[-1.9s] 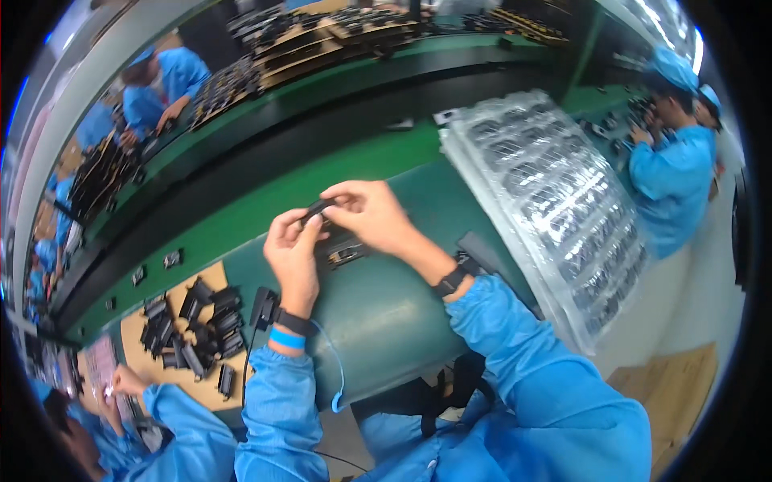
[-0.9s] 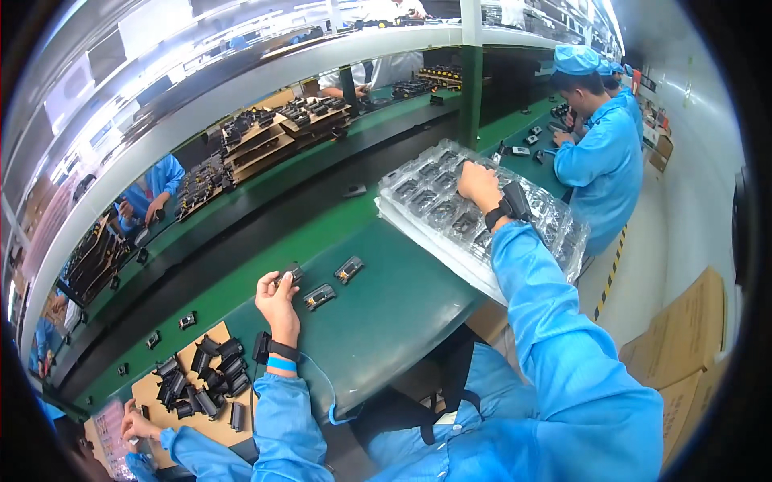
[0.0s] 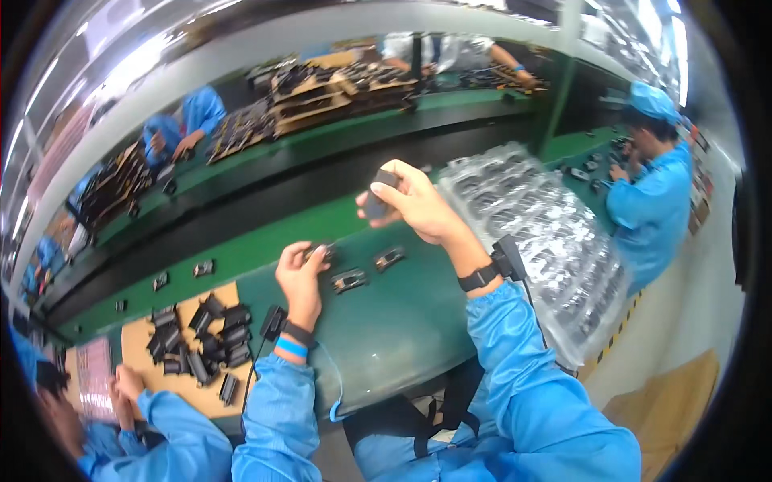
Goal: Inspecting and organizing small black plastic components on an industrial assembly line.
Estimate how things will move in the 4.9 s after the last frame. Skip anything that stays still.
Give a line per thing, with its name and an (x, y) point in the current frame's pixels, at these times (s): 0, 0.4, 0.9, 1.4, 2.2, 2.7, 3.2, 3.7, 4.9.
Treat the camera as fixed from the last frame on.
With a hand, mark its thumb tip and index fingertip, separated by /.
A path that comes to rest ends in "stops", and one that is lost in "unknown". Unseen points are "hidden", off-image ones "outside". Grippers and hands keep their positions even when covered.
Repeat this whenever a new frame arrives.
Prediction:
black housing with circuit board: (318, 253) (317, 238) (326, 239) (328, 241) (313, 240) (361, 193) (412, 175) stops
grey cover with window: (381, 194) (335, 232) (330, 233) (329, 236) (312, 235) (360, 189) (412, 173) stops
clear plastic tray: (543, 235) (543, 235) (543, 235) (543, 235) (543, 235) (543, 235) (543, 235) (536, 230) (636, 80)
left hand: (324, 248)/(314, 241) (321, 244)/(320, 239) (328, 246)/(330, 237) (326, 245)/(328, 237) (328, 246)/(321, 230) (324, 246)/(322, 236) (325, 247)/(325, 240) (312, 247)/(313, 241) (324, 247)/(325, 244)
right hand: (383, 185)/(386, 180) (350, 239)/(350, 240) (349, 250)/(342, 235) (352, 258)/(344, 235) (349, 233)/(342, 221) (380, 186)/(378, 179) (378, 188)/(384, 167) (567, 265)/(574, 258) (707, 153)/(707, 158)

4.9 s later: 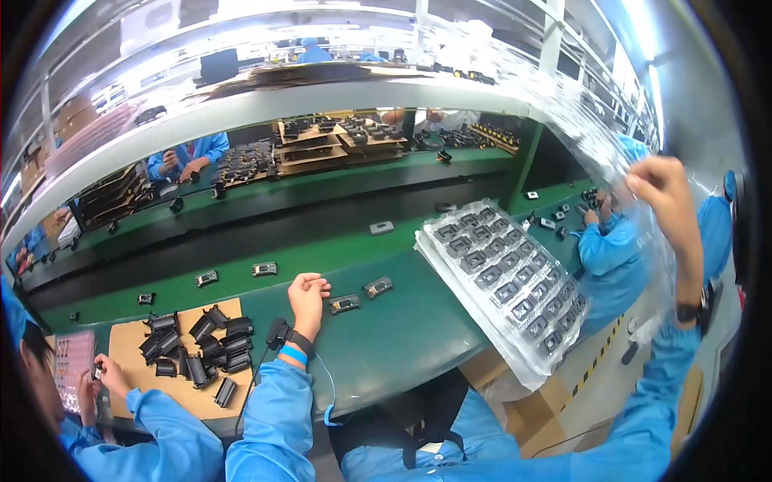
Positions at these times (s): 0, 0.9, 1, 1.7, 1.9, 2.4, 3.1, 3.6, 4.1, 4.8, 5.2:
clear plastic tray: (585, 139) (377, 67) (374, 66) (433, 75) (417, 75) hidden hidden hidden hidden hidden hidden
black housing with circuit board: (264, 269) (264, 269) (264, 269) (264, 269) (264, 269) (264, 269) (264, 269) (305, 254) (329, 259) stops
left hand: (317, 279)/(319, 276) (323, 281)/(325, 279) (321, 281)/(323, 278) (317, 283)/(319, 280) (319, 283)/(320, 281) (318, 281)/(320, 278) (311, 280)/(308, 271) (298, 276)/(283, 267) (324, 277)/(319, 268) stops
right hand: (635, 184)/(637, 188) (403, 89)/(389, 54) (406, 81)/(394, 53) (476, 92)/(467, 78) (467, 95)/(457, 74) (372, 64)/(361, 57) (368, 263)/(373, 255) (312, 264)/(307, 256) (338, 275)/(329, 262) (338, 268)/(330, 261) (342, 274)/(335, 269)

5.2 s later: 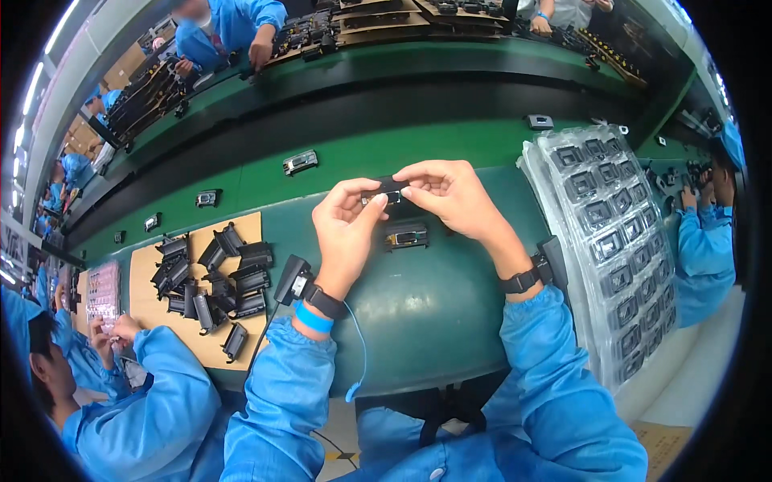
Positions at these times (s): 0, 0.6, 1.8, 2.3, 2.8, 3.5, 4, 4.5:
black housing with circuit board: (386, 194) (387, 211) (371, 203) (376, 195) (383, 196) (397, 199) (397, 199) (383, 201)
grey cover with window: hidden hidden hidden hidden hidden (597, 215) (592, 212) (615, 198)
right hand: (409, 192)/(400, 180) (413, 200)/(406, 189) (402, 201)/(406, 189) (401, 194)/(406, 190) (402, 198)/(404, 185) (395, 213)/(398, 188) (606, 228)/(597, 213) (611, 215)/(609, 204)

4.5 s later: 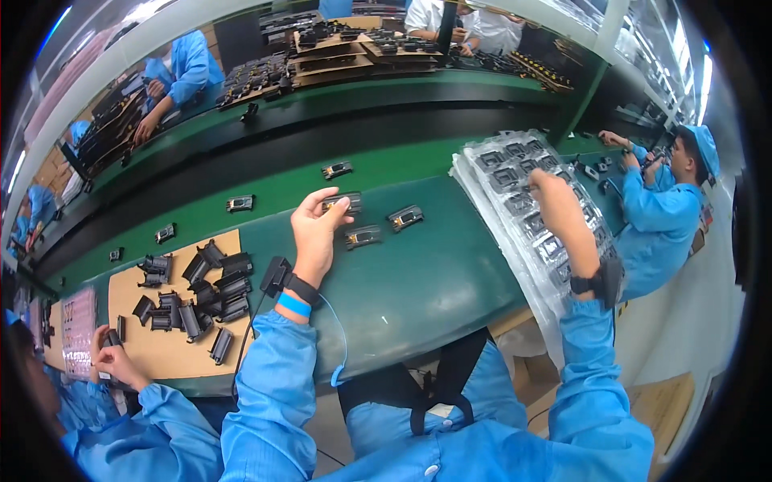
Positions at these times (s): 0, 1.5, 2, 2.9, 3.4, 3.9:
black housing with circuit board: (343, 204) (354, 211) (357, 212) (355, 212) (348, 197) (382, 164)
grey cover with window: (534, 183) (358, 205) (359, 205) (355, 205) (348, 190) (381, 160)
black housing with circuit board: (337, 170) (337, 170) (337, 170) (337, 170) (337, 170) (397, 155)
right hand: (535, 198)/(531, 190) (371, 221)/(363, 194) (372, 220)/(363, 194) (375, 203)/(366, 191) (363, 182)/(356, 168) (393, 166)/(398, 145)

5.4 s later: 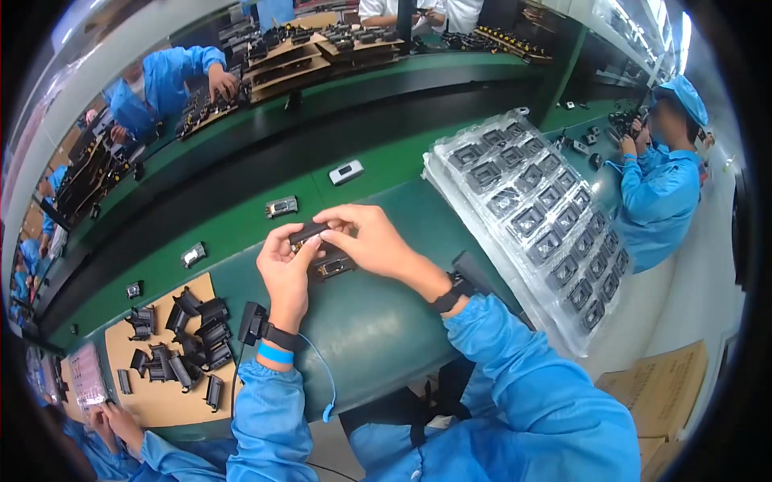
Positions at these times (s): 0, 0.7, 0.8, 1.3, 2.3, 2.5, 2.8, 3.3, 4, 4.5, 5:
black housing with circuit board: (309, 234) (306, 233) (304, 233) (307, 238) (325, 235) (329, 234) (335, 232) (314, 195) stops
grey cover with window: (482, 176) (464, 156) (462, 155) (457, 135) (326, 229) (328, 228) (333, 226) (312, 191) stops
black housing with circuit board: (281, 207) (281, 207) (281, 207) (281, 207) (281, 207) (281, 207) (281, 207) (325, 187) (329, 222) (316, 229) (308, 240)
left hand: (312, 237)/(303, 223) (310, 233)/(300, 224) (312, 231)/(301, 222) (316, 237)/(306, 226) (305, 236)/(307, 222) (308, 235)/(309, 222) (303, 234)/(300, 218) (286, 234)/(280, 227) (314, 232)/(308, 220) (312, 237)/(302, 226) (311, 240)/(298, 227)
right hand: (326, 236)/(320, 219) (476, 170)/(466, 164) (478, 169)/(468, 163) (465, 151)/(459, 145) (332, 233)/(324, 217) (333, 228)/(325, 214) (328, 224)/(321, 212) (330, 188)/(332, 171) (340, 228)/(329, 212) (331, 228)/(323, 218) (381, 196)/(374, 187)

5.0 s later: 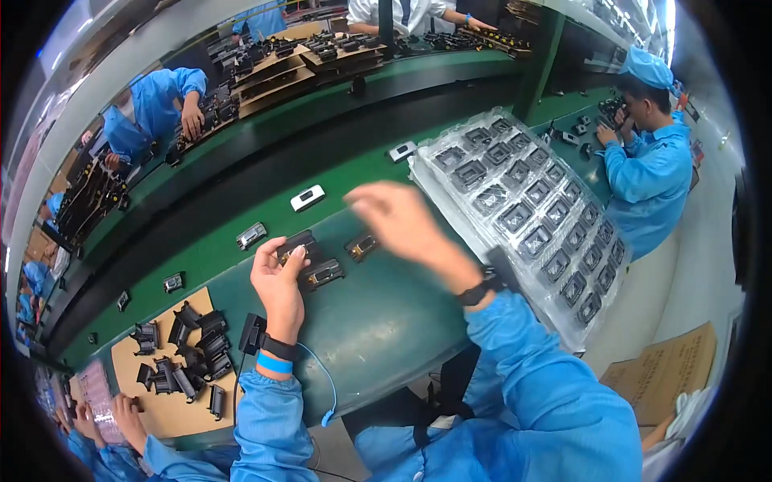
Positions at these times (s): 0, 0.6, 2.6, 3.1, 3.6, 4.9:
black housing with circuit board: (296, 248) (274, 259) (298, 251) (303, 251) (298, 247) (272, 218)
grey cover with window: hidden (476, 175) (308, 241) (308, 242) (302, 239) (269, 214)
black housing with circuit board: (251, 235) (251, 235) (251, 235) (251, 235) (251, 235) (326, 233)
right hand: (366, 201)/(359, 193) (494, 170)/(484, 158) (334, 251)/(314, 224) (329, 244)/(312, 223) (319, 235)/(307, 216) (324, 232)/(312, 212)

